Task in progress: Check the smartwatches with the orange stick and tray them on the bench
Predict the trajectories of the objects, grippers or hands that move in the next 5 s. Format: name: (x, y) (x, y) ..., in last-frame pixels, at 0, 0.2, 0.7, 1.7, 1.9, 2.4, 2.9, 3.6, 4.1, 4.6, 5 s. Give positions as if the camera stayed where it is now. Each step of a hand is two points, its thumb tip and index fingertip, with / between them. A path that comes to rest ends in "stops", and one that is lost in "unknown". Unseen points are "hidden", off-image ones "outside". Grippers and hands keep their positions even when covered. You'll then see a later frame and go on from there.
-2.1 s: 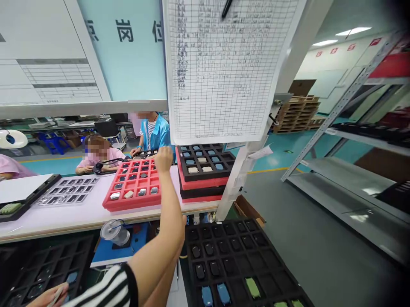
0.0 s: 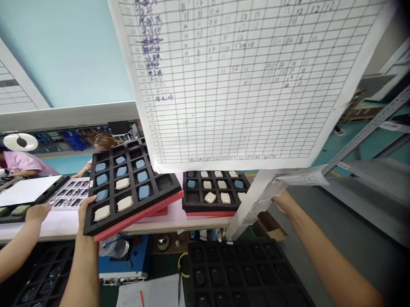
black foam tray stacked on a red tray: (147, 187) (130, 188) (138, 189) (141, 191) (142, 191) (145, 198) stops
orange stick: (142, 298) (142, 298) (142, 298) (142, 298) (142, 298) (142, 298) (142, 298) (142, 298) (142, 298) (142, 298) outside
cream smartwatch: (210, 198) (210, 198) (210, 198) (210, 198) (210, 198) hidden hidden (194, 203) (189, 259) outside outside
right hand: (257, 184)/(258, 183) (259, 195)/(262, 193) (227, 221)/(226, 214) (250, 190)/(248, 195) (251, 190)/(248, 192) (250, 190)/(248, 195) (269, 207)/(265, 201) (276, 216)/(271, 212) (257, 269)/(259, 263) outside outside

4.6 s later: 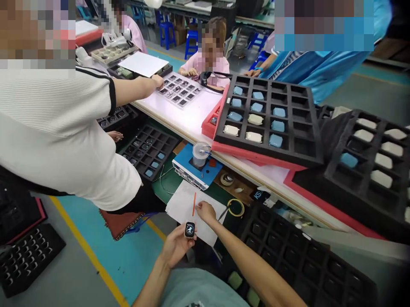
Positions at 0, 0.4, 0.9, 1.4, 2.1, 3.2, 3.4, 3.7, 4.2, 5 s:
orange stick: (194, 204) (191, 208) (231, 203) (221, 188) (200, 184) (178, 192) (178, 193) (178, 194) (182, 193) (215, 196)
cream smartwatch: (190, 229) (172, 209) (199, 184) (202, 178) (190, 179) (175, 194) (175, 194) (175, 195) (178, 194) (186, 186)
left hand: (187, 227)/(194, 223) (168, 206)/(178, 200) (193, 181)/(204, 178) (198, 173)/(208, 170) (186, 176)/(194, 172) (173, 193)/(178, 187) (172, 194)/(178, 188) (173, 194)/(178, 188) (175, 193)/(181, 188) (185, 186)/(190, 179)
right hand: (196, 205)/(198, 206) (189, 204)/(192, 208) (237, 211)/(234, 210) (225, 188)/(220, 189) (204, 183)/(203, 186) (185, 193)/(187, 196) (185, 194)/(186, 196) (185, 195)/(185, 197) (188, 194)/(188, 196) (221, 199)/(218, 204)

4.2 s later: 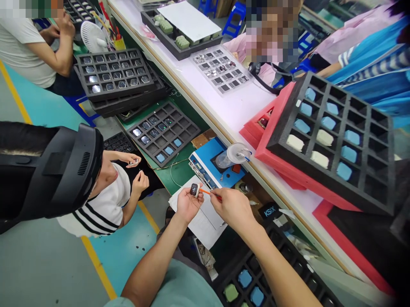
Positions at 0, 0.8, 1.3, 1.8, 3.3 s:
orange stick: (209, 193) (254, 209) (315, 282) hidden outside
cream smartwatch: (195, 189) (210, 184) outside outside (403, 168)
left hand: (193, 188)/(202, 184) (214, 185)/(220, 179) outside outside outside
right hand: (214, 195)/(211, 196) (264, 216)/(253, 218) (334, 296)/(300, 285) unknown

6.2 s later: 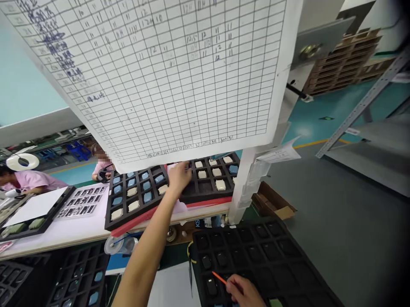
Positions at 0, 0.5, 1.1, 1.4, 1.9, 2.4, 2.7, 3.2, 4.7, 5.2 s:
orange stick: (221, 280) (245, 286) (203, 281) (177, 284) (168, 288) (170, 288) (170, 288) (172, 288) (220, 265) (207, 274)
cream smartwatch: (202, 175) (186, 204) (154, 262) (145, 276) (150, 278) (149, 278) (150, 279) (151, 279) (158, 177) (158, 177)
left hand: (188, 172)/(186, 168) (204, 170)/(203, 165) (147, 266)/(155, 250) (137, 275)/(146, 265) (141, 277)/(150, 267) (141, 276)/(149, 266) (141, 276)/(150, 267) (141, 276)/(151, 268) (211, 178)/(208, 176) (228, 191)/(223, 183)
right hand: (226, 284)/(228, 295) (250, 290)/(250, 300) (206, 287)/(210, 293) (176, 288)/(180, 292) (168, 290)/(167, 295) (170, 290)/(169, 295) (169, 291)/(169, 295) (172, 289)/(171, 292) (225, 268)/(224, 278) unknown

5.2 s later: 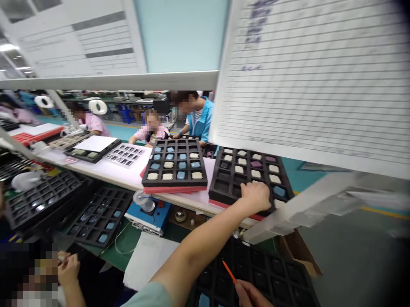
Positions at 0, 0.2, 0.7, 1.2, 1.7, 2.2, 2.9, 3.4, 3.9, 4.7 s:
orange stick: (215, 255) (209, 255) (195, 255) (183, 254) (183, 254) (185, 254) (202, 250) (216, 253) (228, 256) hidden
cream smartwatch: (255, 191) (253, 187) (164, 231) (162, 239) (163, 239) (163, 238) (164, 220) hidden hidden hidden
left hand: (267, 200)/(263, 191) (260, 195)/(248, 179) (160, 227)/(167, 221) (160, 231)/(169, 227) (162, 231)/(170, 227) (163, 231)/(171, 227) (166, 212)/(172, 210) unknown

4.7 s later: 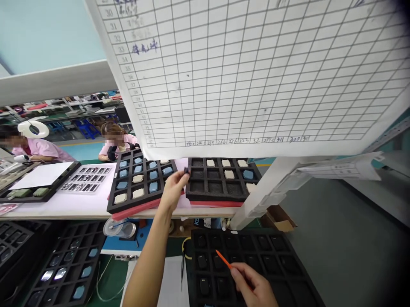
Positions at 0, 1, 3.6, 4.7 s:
orange stick: hidden (199, 259) (213, 271) (172, 278)
dark smartwatch: (186, 171) (176, 244) hidden hidden
cream smartwatch: (210, 163) (210, 163) (179, 214) (154, 262)
left hand: (191, 174)/(194, 172) (168, 237)/(179, 236) (174, 221)/(176, 206) (144, 259)/(154, 251)

